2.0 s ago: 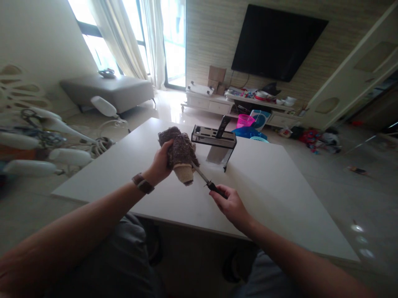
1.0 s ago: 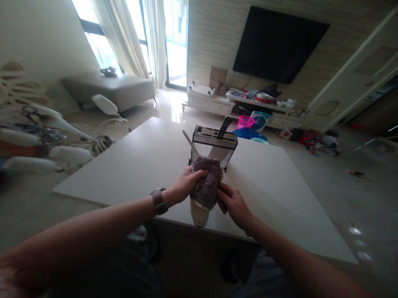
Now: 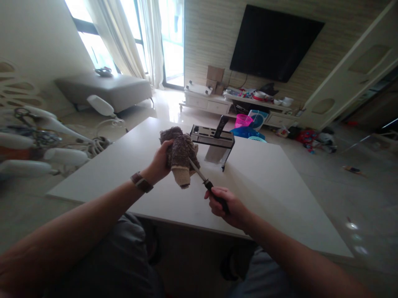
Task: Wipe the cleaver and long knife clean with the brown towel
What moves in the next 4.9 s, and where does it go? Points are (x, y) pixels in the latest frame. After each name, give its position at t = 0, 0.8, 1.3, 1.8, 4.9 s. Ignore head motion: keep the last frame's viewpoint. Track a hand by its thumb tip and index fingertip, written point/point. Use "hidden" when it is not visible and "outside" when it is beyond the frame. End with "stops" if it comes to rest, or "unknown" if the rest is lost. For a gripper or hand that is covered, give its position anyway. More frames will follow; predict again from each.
brown towel: (180, 155) (197, 178) (197, 179) (197, 178) (181, 154)
left hand: (178, 141)/(184, 140) (196, 161)/(200, 162) (197, 160)/(201, 162) (198, 162)/(202, 161) (177, 138)/(183, 139)
right hand: (211, 189)/(207, 198) (221, 179)/(214, 193) unknown

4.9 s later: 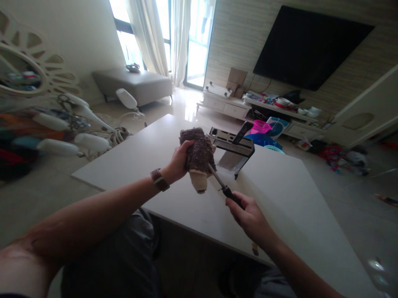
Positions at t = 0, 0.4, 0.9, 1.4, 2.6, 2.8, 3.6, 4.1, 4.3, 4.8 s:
brown towel: (198, 156) (212, 177) (220, 189) (202, 155) (227, 192) (224, 188) (209, 163) (209, 165) stops
black-handled honing steel: (219, 180) (224, 183) (229, 186) (220, 181) (233, 190) (230, 187) (223, 181) stops
left hand: (198, 141)/(202, 141) (213, 159)/(215, 160) (224, 171)/(224, 170) (201, 141)/(205, 140) (233, 177)/(232, 177) (231, 172)/(230, 171) (209, 146)/(211, 146) (211, 148)/(213, 149) stops
right hand: (224, 198)/(227, 208) (226, 195)/(226, 203) (227, 195)/(227, 203) (226, 198)/(226, 207) (228, 196)/(224, 197) (228, 193)/(225, 197) (225, 197)/(226, 201) stops

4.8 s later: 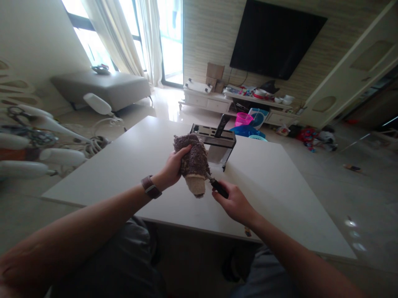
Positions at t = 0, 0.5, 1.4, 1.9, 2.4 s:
brown towel: (194, 163) (194, 164) (194, 165) (194, 166) (204, 183)
left hand: (192, 147)/(196, 147) (192, 149)/(196, 149) (192, 149)/(195, 149) (193, 149)/(197, 149) (210, 169)/(210, 167)

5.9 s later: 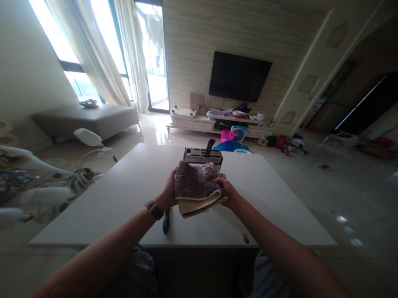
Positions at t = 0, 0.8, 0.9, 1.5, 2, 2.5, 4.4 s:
brown towel: (198, 187) (206, 187) (207, 184) (252, 168) hidden hidden (229, 181)
black-handled cleaver: (207, 156) (207, 156) (207, 156) (210, 161) (216, 134) (234, 139) (220, 163)
right hand: (211, 182)/(205, 179) (216, 186)/(210, 184) (217, 184)/(211, 182) (257, 168)/(251, 162) unknown

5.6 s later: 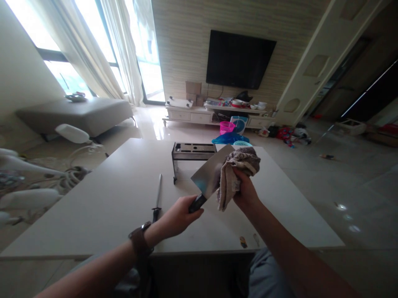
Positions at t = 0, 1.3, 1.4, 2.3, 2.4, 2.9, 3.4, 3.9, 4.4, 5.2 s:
left hand: (204, 211)/(197, 214) (207, 223)/(213, 214) (206, 222)/(212, 214) (209, 222)/(214, 213) (208, 221)/(215, 213) (208, 223)/(213, 215) stops

